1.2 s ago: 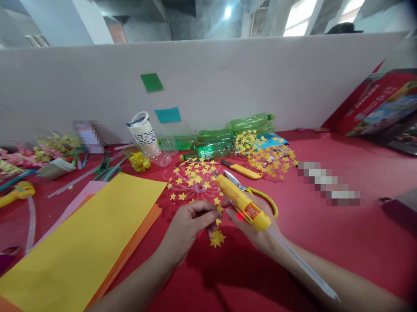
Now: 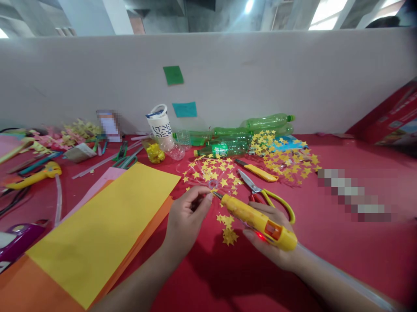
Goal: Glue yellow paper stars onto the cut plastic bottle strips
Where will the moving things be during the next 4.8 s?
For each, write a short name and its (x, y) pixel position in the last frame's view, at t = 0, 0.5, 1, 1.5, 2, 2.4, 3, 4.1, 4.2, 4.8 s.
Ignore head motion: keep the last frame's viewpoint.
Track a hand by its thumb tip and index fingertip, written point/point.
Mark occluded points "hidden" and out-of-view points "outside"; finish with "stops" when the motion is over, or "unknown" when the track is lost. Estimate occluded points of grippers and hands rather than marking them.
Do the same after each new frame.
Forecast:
yellow hot glue gun: (258, 222) (258, 222) (257, 222) (257, 218) (254, 217) (262, 205) (238, 202) (243, 214) (245, 216) (253, 213)
yellow paper star: (213, 192) (213, 192) (213, 192) (213, 193) (228, 211) (211, 199) (223, 205) stops
left hand: (211, 196)/(212, 196) (210, 196)/(212, 196) (210, 196)/(212, 196) (209, 201)/(213, 199) (224, 211)/(222, 220) (210, 200)/(214, 197) (219, 216)/(222, 198) (221, 209)/(221, 194) (221, 209)/(222, 196) (216, 208)/(218, 193)
right hand: (243, 225)/(244, 234) (242, 224)/(246, 233) (242, 224)/(249, 234) (243, 221)/(249, 229) (233, 217)/(237, 215) (240, 204)/(241, 204) (227, 208)/(233, 208) (227, 218)/(228, 208) (228, 218)/(229, 209) (235, 209)/(233, 203)

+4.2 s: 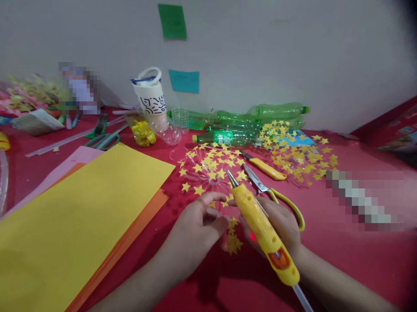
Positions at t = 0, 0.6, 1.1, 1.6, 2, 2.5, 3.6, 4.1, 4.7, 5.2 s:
yellow hot glue gun: (264, 231) (274, 228) (279, 187) (273, 200) (281, 206) (281, 209) (268, 225) (276, 221) (285, 218) (287, 237)
yellow paper star: hidden hidden hidden hidden hidden (228, 223) (244, 231) (247, 232) (249, 223) (215, 188)
left hand: (229, 217)/(228, 196) (222, 213)/(222, 193) (222, 215)/(223, 211) (225, 225)/(223, 219) (229, 223)/(226, 217) (230, 226)/(226, 223) (248, 226)/(239, 231) (251, 227)/(240, 229) (248, 224)/(248, 232) (210, 194)/(212, 195)
right hand: (239, 231)/(241, 219) (248, 219)/(247, 212) (259, 195)/(259, 189) (257, 210)/(264, 212) (263, 214)/(271, 215) (262, 219)/(273, 219) (249, 237)/(263, 230) (252, 231)/(263, 230) (252, 221)/(260, 221) (263, 247)/(266, 254)

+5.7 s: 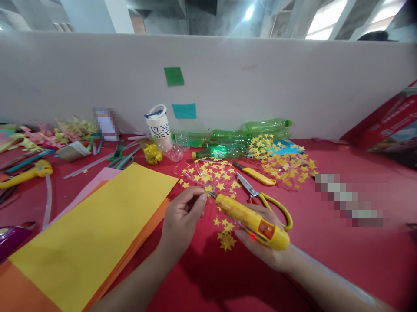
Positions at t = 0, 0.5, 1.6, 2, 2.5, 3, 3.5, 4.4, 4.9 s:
yellow hot glue gun: (251, 222) (251, 222) (252, 221) (257, 212) (257, 221) (258, 212) (238, 212) (228, 208) (232, 212)
yellow paper star: (208, 190) (207, 190) (208, 189) (210, 196) (229, 223) (218, 213) (209, 207) (210, 206) (215, 204)
left hand: (205, 196)/(207, 200) (204, 196)/(206, 200) (203, 197)/(206, 200) (207, 200)/(208, 206) (225, 222)/(221, 230) (206, 206)/(208, 198) (212, 209)/(216, 205) (214, 209)/(220, 206) (213, 203)/(216, 202)
right hand: (236, 228)/(243, 240) (236, 227)/(244, 239) (236, 226)/(235, 233) (237, 216)/(244, 224) (236, 219)/(238, 223) (240, 208)/(240, 209) (224, 220)/(237, 220) (223, 212)/(228, 216) (223, 215)/(228, 216)

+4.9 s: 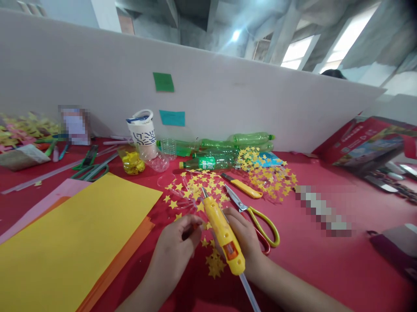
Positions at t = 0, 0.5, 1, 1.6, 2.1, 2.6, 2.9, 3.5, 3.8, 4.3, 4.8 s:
yellow hot glue gun: (223, 235) (232, 232) (234, 230) (226, 228) (212, 237) (212, 239) (212, 240) (210, 236) (215, 235) (224, 234) (215, 242)
left hand: (202, 224)/(205, 221) (199, 225)/(201, 219) (203, 226)/(202, 232) (204, 227)/(208, 222) (203, 231)/(206, 233) (200, 235)/(209, 227) (202, 236)/(210, 228) (201, 237)/(205, 234) (200, 232)/(204, 222) (198, 226)/(198, 218) (202, 229)/(200, 235)
right hand: (214, 239)/(219, 239) (220, 239)/(226, 236) (223, 235)/(229, 235) (218, 242)/(222, 237) (209, 247)/(211, 237) (209, 240)/(214, 238) (209, 241)/(213, 238) (208, 241)/(213, 237) (210, 243)/(218, 239) (215, 237)/(217, 233) (208, 248)/(207, 231)

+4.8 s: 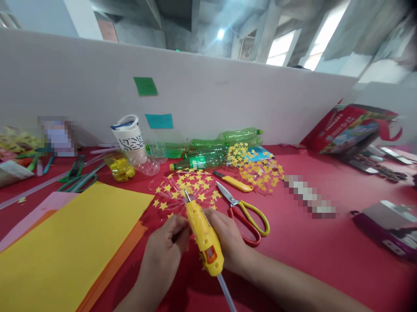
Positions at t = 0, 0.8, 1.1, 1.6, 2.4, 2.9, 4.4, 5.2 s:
yellow hot glue gun: (204, 237) (234, 218) (243, 204) (231, 201) (251, 194) (247, 200) (234, 225) (237, 239)
yellow paper star: hidden hidden hidden hidden hidden hidden (217, 240) (185, 208)
left hand: (191, 226)/(190, 232) (168, 208)/(164, 227) (167, 203)/(154, 197) (160, 188)/(153, 178) (204, 245)/(203, 248) (196, 245)/(196, 255) (218, 237)/(209, 235) (182, 215)/(184, 216)
right hand: (197, 243)/(195, 227) (222, 219)/(225, 214) (230, 208)/(231, 205) (222, 210)/(220, 205) (238, 205)/(239, 199) (236, 210)/(237, 205) (223, 240)/(228, 238) (219, 253)/(225, 260)

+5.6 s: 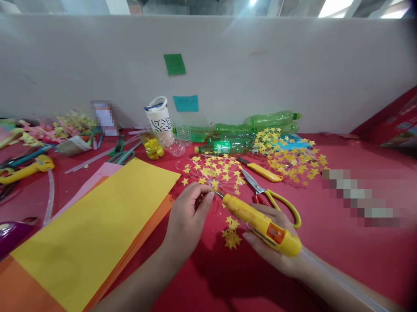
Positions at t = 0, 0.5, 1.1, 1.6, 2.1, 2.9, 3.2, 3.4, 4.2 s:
yellow hot glue gun: (261, 224) (260, 224) (265, 223) (265, 226) (273, 220) (233, 204) (230, 202) (231, 201) (234, 201)
yellow paper star: (214, 186) (215, 187) (236, 221) (240, 223) (237, 227) (215, 202) (213, 200) stops
left hand: (211, 194)/(214, 195) (210, 194)/(214, 195) (236, 214)/(234, 216) (239, 223)/(238, 229) (233, 219)/(235, 225) (213, 207)/(216, 199) (213, 204)/(217, 198) stops
right hand: (243, 231)/(252, 240) (244, 228)/(251, 239) (244, 219)/(244, 215) (242, 227)/(240, 219) (246, 216)/(246, 218) (224, 212)/(231, 214) (224, 210)/(230, 213) (225, 210)/(229, 210) (227, 207)/(228, 207)

